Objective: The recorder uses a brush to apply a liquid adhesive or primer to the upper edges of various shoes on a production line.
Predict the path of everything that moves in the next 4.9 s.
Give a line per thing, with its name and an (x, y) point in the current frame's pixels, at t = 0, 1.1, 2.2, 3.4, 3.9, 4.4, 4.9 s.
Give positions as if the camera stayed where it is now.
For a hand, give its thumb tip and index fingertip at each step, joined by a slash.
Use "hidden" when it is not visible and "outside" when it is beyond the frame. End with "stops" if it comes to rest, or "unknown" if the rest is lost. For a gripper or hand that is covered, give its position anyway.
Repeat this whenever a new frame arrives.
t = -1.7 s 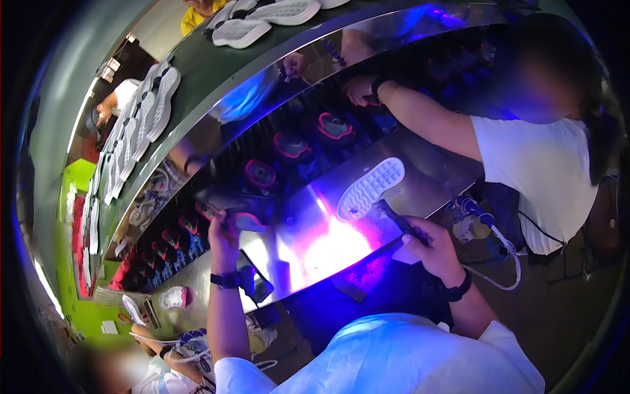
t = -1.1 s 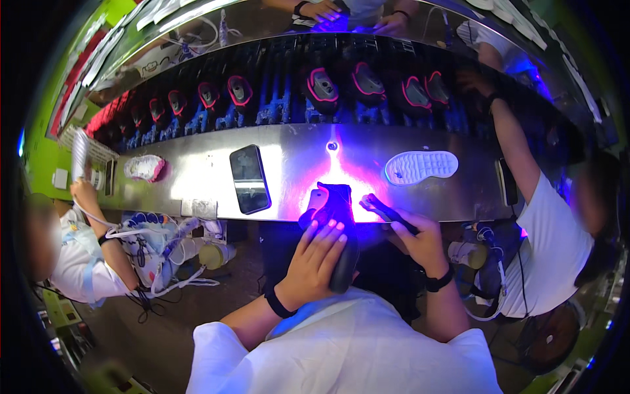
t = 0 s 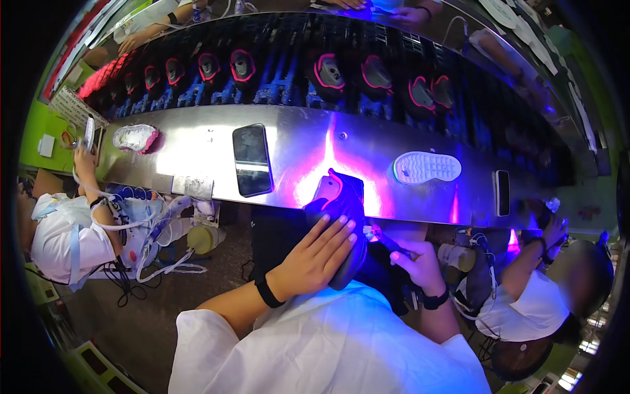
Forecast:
black-handled glue brush: (391, 244) (434, 246) (454, 212) (439, 234) (457, 257) (476, 232) (466, 228)
black shoe upper with pink trim: (340, 223) (402, 205) (412, 225) (420, 220) (422, 216) (432, 226) (422, 225)
left hand: (339, 260)/(351, 235) (413, 232)/(414, 177) (391, 269)/(417, 198) (414, 238)/(413, 208) (416, 213)/(405, 186) (408, 199)/(412, 212) (391, 215)/(426, 242)
right hand: (390, 255)/(386, 241) (430, 260)/(436, 243) (455, 230)/(457, 206) (439, 247)/(438, 230) (456, 273)/(457, 256) (480, 246)/(483, 227) (468, 240)/(470, 220)

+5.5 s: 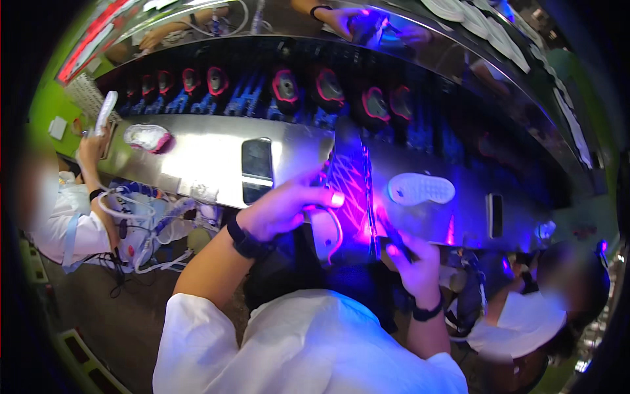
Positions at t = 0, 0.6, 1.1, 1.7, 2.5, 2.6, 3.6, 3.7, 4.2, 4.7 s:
black-handled glue brush: (393, 234) (450, 233) (441, 225) (439, 240) (397, 237) (396, 241) (403, 280) (408, 283) (421, 300) (454, 264)
black shoe upper with pink trim: (346, 195) (246, 76) (284, 76) stops
black shoe upper with pink trim: (285, 87) (285, 87) (282, 76) (324, 104) (353, 255) (353, 255) (365, 257) (373, 259) (404, 261) (422, 230)
left hand: (338, 193)/(350, 167) (257, 77)/(250, 69) (290, 77)/(282, 59) (315, 102)/(316, 102) (349, 286)/(359, 262) (348, 285)/(360, 263) (363, 281)/(377, 253) (370, 281)/(385, 249) (398, 275)/(411, 237) (425, 253)/(426, 200)
right hand: (392, 249)/(397, 230) (446, 254)/(451, 238) (434, 247)/(439, 233) (434, 256)/(441, 239) (400, 250)/(402, 236) (399, 254)/(400, 240) (406, 294)/(403, 280) (407, 297)/(406, 282) (418, 312)/(415, 298) (453, 278)/(457, 262)

